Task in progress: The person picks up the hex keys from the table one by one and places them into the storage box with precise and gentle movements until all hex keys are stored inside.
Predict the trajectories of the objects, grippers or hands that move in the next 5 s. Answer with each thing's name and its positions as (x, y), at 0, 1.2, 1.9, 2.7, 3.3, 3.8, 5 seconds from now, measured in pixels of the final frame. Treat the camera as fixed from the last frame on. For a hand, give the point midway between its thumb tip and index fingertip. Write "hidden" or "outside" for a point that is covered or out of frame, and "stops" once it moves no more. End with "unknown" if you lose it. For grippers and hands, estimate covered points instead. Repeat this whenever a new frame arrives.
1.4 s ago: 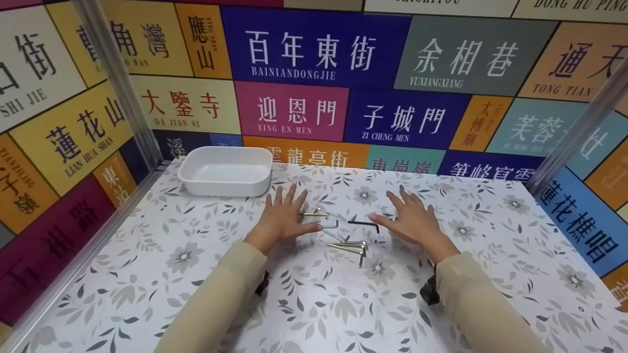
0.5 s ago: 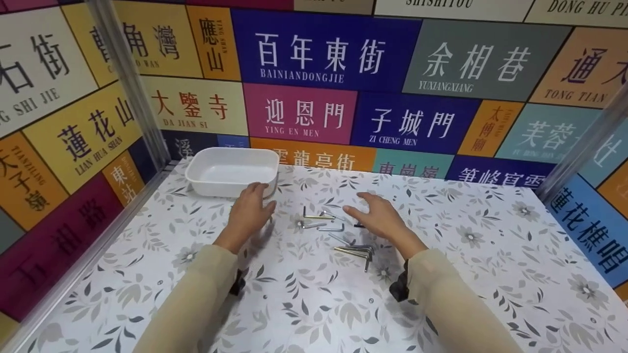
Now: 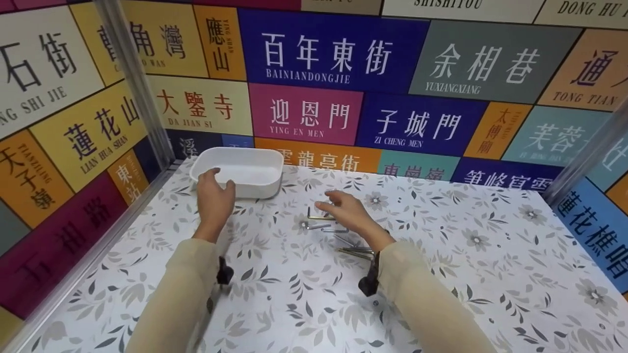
white plastic storage box: (237, 173) (237, 171) (242, 171) (271, 173) (296, 175) (321, 177) (357, 182)
left hand: (231, 170) (200, 170) (212, 171) (239, 172) (267, 173) (287, 173) (324, 178)
right hand: (327, 194) (284, 175) (282, 171) (310, 177) (339, 179) (366, 181) (404, 187)

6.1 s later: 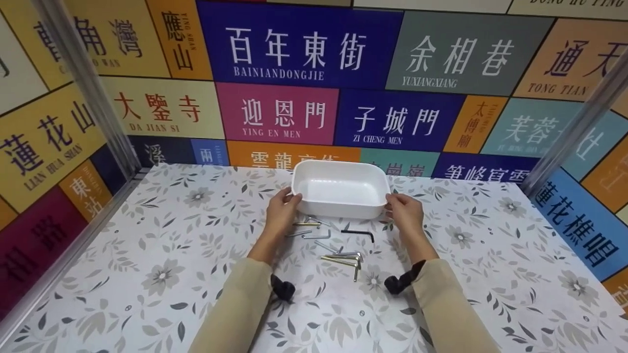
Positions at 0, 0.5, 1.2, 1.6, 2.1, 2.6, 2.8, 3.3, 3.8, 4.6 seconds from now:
gold hex key: (307, 225) (307, 225) (307, 225) (307, 225) (303, 225) (295, 227) (299, 229) (290, 214) stops
left hand: (302, 187) (296, 190) (290, 215) (290, 217) (289, 218) (287, 210) (291, 215) (286, 215) stops

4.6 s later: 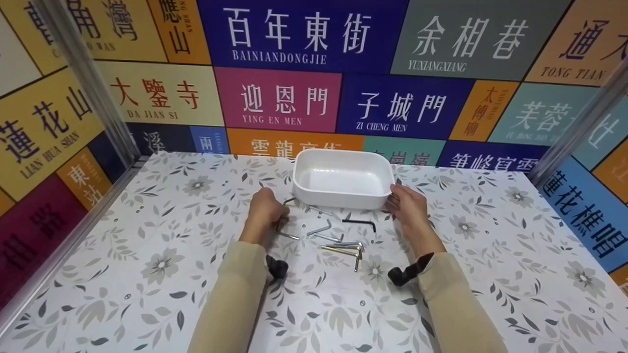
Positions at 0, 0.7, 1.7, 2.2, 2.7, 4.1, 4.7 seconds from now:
gold hex key: (289, 201) (297, 172) (327, 163) (334, 172) (334, 181) (336, 184) (332, 190)
left hand: (288, 206) (303, 179) (330, 167) (333, 176) (331, 178) (335, 175) (335, 166)

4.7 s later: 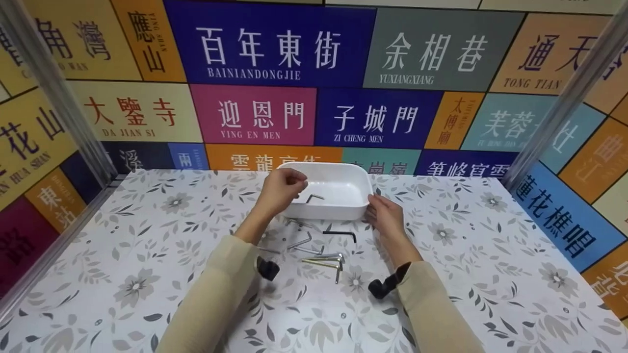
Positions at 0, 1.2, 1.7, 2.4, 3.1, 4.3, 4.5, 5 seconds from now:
silver hex key: (304, 223) hidden (297, 235) (301, 247) hidden (299, 236) (302, 236) (306, 226)
left hand: (312, 178) (291, 229) (287, 231) (296, 235) (301, 247) (303, 242) (305, 238) (311, 230)

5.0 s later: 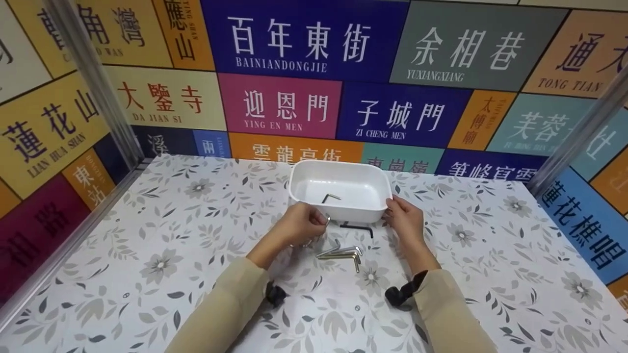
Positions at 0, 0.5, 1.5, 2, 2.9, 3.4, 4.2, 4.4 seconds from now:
silver hex key: (325, 219) (322, 182) (326, 187) (322, 195) stops
left hand: (329, 223) (327, 186) (327, 187) (324, 189) (324, 181) (330, 175) (311, 213) (310, 219)

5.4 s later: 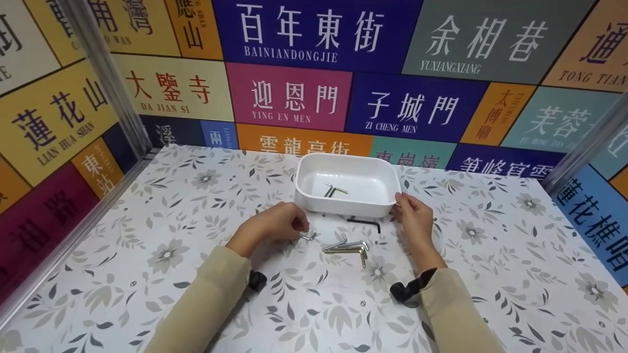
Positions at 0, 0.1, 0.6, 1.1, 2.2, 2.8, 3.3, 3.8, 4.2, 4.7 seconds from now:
silver hex key: (305, 236) (305, 236) (306, 235) (308, 233) (319, 199) (326, 180) (326, 188) stops
left hand: (308, 230) (308, 231) (310, 231) (313, 232) (319, 202) (328, 179) stops

